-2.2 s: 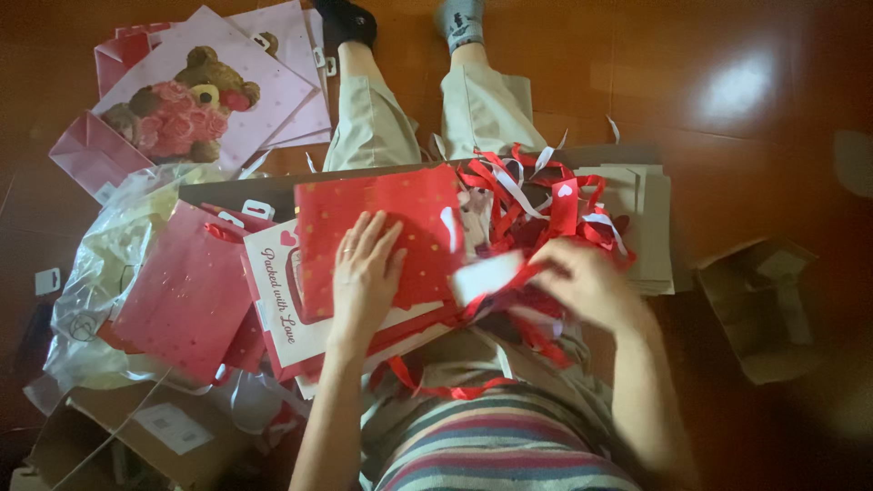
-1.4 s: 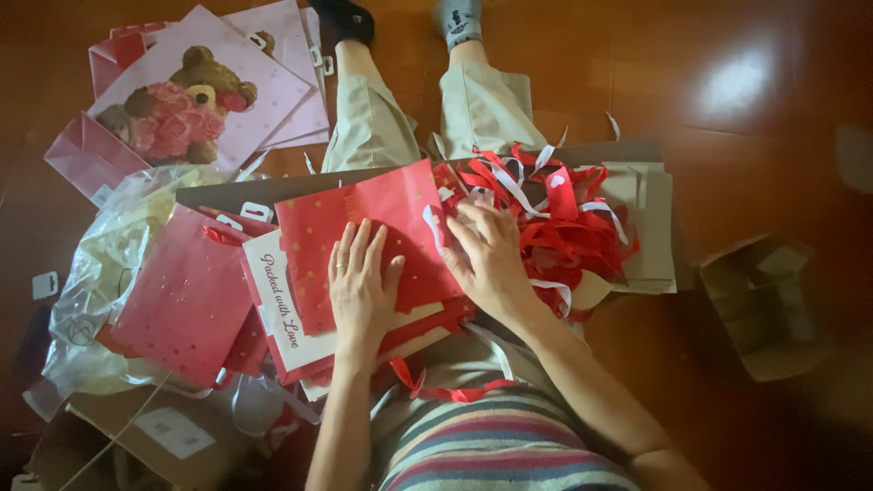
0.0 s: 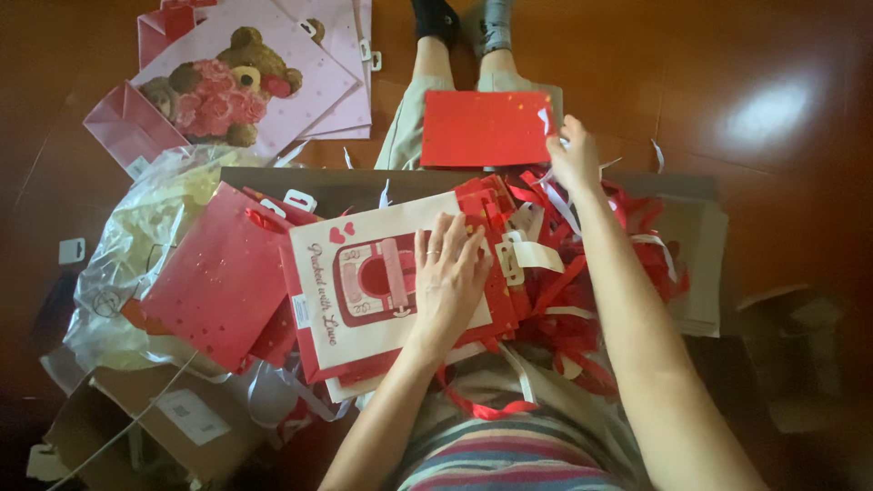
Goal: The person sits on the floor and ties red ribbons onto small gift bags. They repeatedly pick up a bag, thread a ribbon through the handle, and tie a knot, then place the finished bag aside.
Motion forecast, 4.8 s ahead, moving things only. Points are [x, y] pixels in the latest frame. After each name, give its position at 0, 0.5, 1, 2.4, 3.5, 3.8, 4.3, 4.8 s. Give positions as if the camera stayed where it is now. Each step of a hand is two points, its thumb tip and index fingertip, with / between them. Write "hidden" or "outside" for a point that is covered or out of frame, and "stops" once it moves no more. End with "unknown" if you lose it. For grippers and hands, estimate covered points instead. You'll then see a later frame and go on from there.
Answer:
white 'Packed with Love' gift bag: [386, 280] [403, 278] [407, 272] [402, 267] stops
left hand: [486, 257]/[478, 228] [495, 297]/[464, 242] [463, 272]/[462, 234] [386, 229]/[388, 216] [483, 286]/[481, 274] [461, 277]/[462, 265] [458, 284]/[458, 273] [471, 283]/[461, 277]
right hand: [548, 136]/[562, 118] [536, 223]/[531, 215] [542, 259]/[540, 241] [532, 261]/[522, 243] [493, 294]/[487, 282] [504, 269]/[511, 237] [499, 276]/[498, 245] [500, 276]/[498, 265]

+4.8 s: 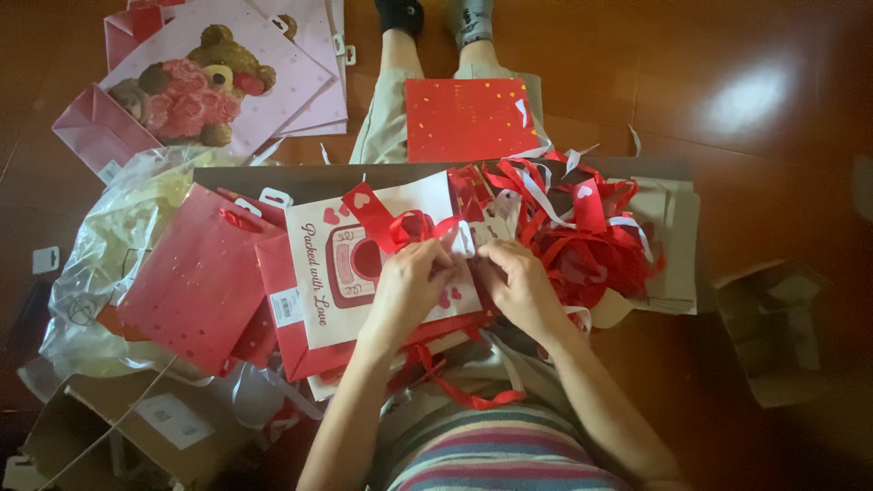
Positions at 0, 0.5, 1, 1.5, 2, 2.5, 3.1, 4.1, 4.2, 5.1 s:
red ribbon with heart tag: [404, 230] [406, 237] [401, 239] [399, 242] [399, 239] [400, 240] [400, 246] [389, 278] [383, 293] [368, 337]
left hand: [453, 272]/[443, 267] [421, 259]/[406, 253] [374, 252]/[365, 220] [400, 255]/[382, 209] [459, 271]/[460, 259] [456, 270]/[457, 260] [447, 246]/[439, 235] [277, 271]/[273, 259] [248, 274]/[245, 264] [403, 307]/[390, 298]
right hand: [482, 265]/[480, 254] [475, 267]/[477, 262] [476, 267]/[476, 255] [480, 264]/[478, 253] [479, 267]/[482, 256] [479, 249]/[485, 264] [434, 287]/[438, 239] [463, 299]/[451, 278] [461, 316]/[427, 302] [484, 269]/[487, 229]

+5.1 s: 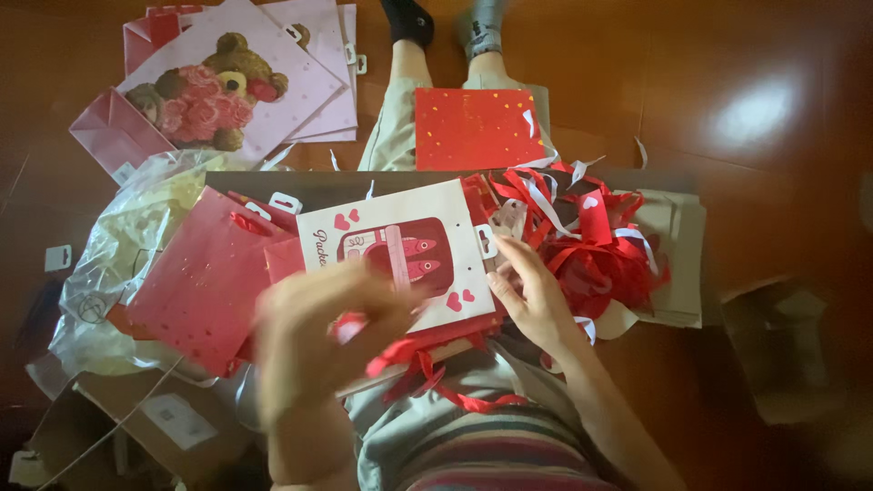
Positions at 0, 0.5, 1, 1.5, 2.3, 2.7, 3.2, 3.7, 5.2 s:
red ribbon with heart tag: [375, 341] [406, 311] [408, 312] [408, 308] [415, 310] [420, 286] [425, 277] [431, 269] [426, 246]
left hand: [410, 313]/[398, 303] [441, 236]/[433, 235] [447, 229]/[436, 231] [441, 225]/[435, 226] [451, 222]/[439, 224] [444, 228]/[439, 213] [444, 232]/[441, 222] [437, 235]/[437, 224] [385, 246]/[395, 221]
right hand: [490, 278]/[493, 238] [482, 284]/[484, 238] [491, 242]/[482, 213] [477, 243]/[457, 213] [472, 233]/[462, 212] [468, 229]/[474, 219] [500, 209]/[495, 208] [486, 236]/[492, 217] [478, 285]/[470, 283]

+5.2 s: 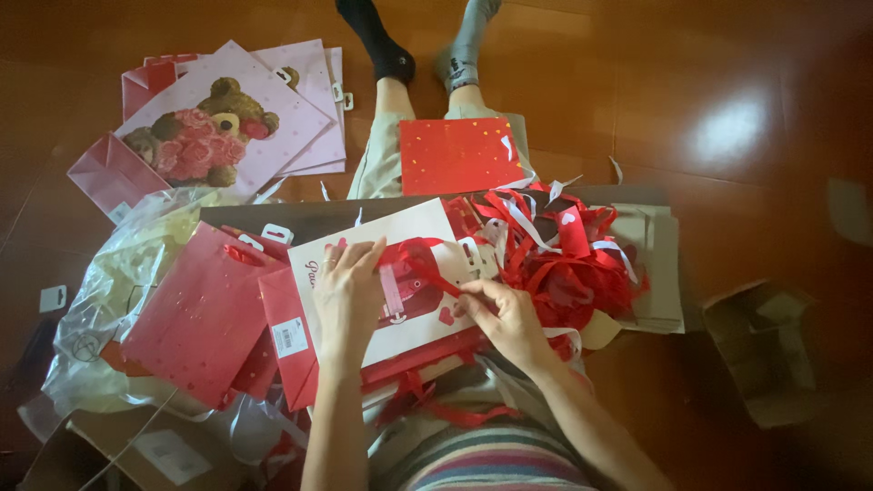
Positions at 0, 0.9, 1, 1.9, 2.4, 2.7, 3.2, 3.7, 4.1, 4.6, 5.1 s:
white 'Packed with Love' gift bag: [381, 282] [382, 285] [379, 292] [361, 299] [357, 298] [358, 301] [364, 302] [364, 302] [364, 302] [393, 275] [394, 277]
red ribbon with heart tag: [413, 263] [418, 265] [420, 275] [382, 255] [374, 262] [368, 273] [370, 279] [376, 277] [380, 276] [422, 259] [468, 262]
left hand: [374, 265]/[383, 241] [439, 301]/[443, 285] [416, 292]/[423, 283] [421, 280]/[419, 278] [424, 299]/[419, 296] [425, 298]/[421, 296] [434, 295]/[430, 289] [435, 293]/[436, 284] [434, 298]/[436, 291] [407, 289]/[392, 254] [409, 290]/[402, 254]
right hand: [464, 299]/[456, 297] [466, 306]/[465, 293] [468, 300]/[469, 285] [480, 285]/[479, 261] [456, 297]/[453, 261] [450, 287]/[443, 271] [451, 294]/[453, 275] [447, 299]/[444, 295] [451, 300]/[441, 295] [493, 281]/[489, 273] [553, 242]/[542, 235]

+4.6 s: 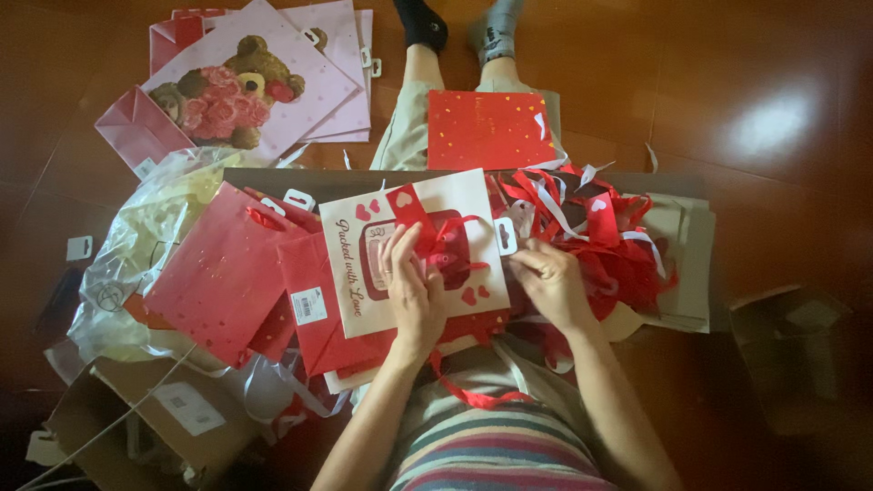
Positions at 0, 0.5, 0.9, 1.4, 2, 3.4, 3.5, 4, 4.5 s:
white 'Packed with Love' gift bag: [413, 252] [414, 255] [416, 255] [417, 256] [490, 140] stops
red Valentine's gift bag with barcode: [316, 311] [316, 311] [316, 311] [316, 311] [316, 311] [391, 262] stops
red ribbon with heart tag: [443, 239] [491, 245] [488, 252] [480, 258] [534, 166] [527, 142] stops
red ribbon with heart tag: hidden hidden hidden hidden hidden [603, 215] [603, 215] [603, 215] [611, 190]
left hand: [427, 268]/[414, 231] [429, 269]/[424, 232] [439, 268]/[434, 233] [445, 265]/[442, 237] [474, 273]/[459, 228] [495, 278]/[473, 224] [495, 277]/[473, 223] [496, 278]/[473, 222] [498, 276]/[486, 231]
right hand: [514, 266]/[511, 258] [581, 230]/[570, 223] [600, 225]/[588, 218] [535, 244]/[524, 236] [569, 169]/[558, 172] [528, 251]/[534, 247] [540, 235]/[542, 235] [543, 238]/[548, 234] [717, 192]/[697, 185]

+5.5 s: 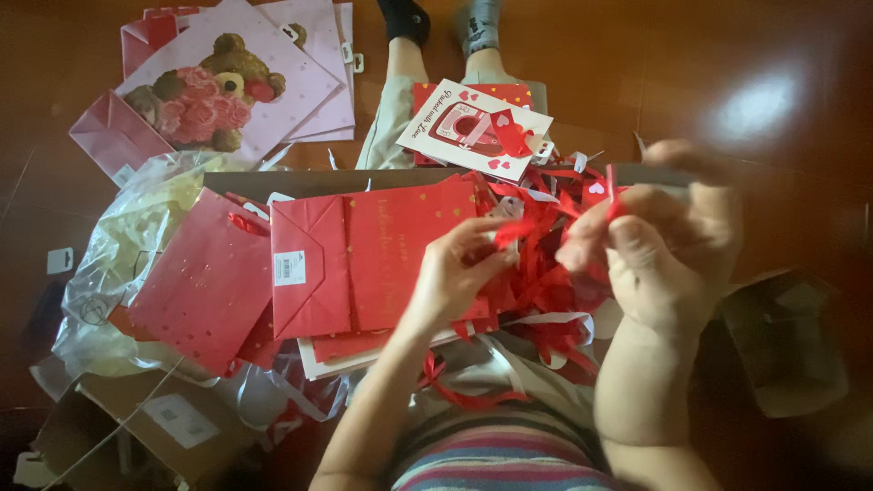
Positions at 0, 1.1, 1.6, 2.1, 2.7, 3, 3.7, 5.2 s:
red ribbon with heart tag: [546, 226] [474, 252] [458, 260] [461, 284] [462, 290] [466, 288] [458, 288] [431, 310]
left hand: [506, 257]/[504, 225] [473, 216]/[478, 211] [452, 201]/[454, 179] [451, 220]/[452, 213] [456, 228]/[448, 229] [460, 226]/[450, 228] [462, 231]/[455, 230] [439, 233]/[437, 229]
right hand: [634, 229]/[653, 164] [498, 232]/[498, 177] [463, 284]/[464, 217] [500, 231]/[485, 216] [485, 248]/[482, 224] [482, 251]/[481, 227] [484, 253]/[479, 227] [457, 271]/[456, 222]

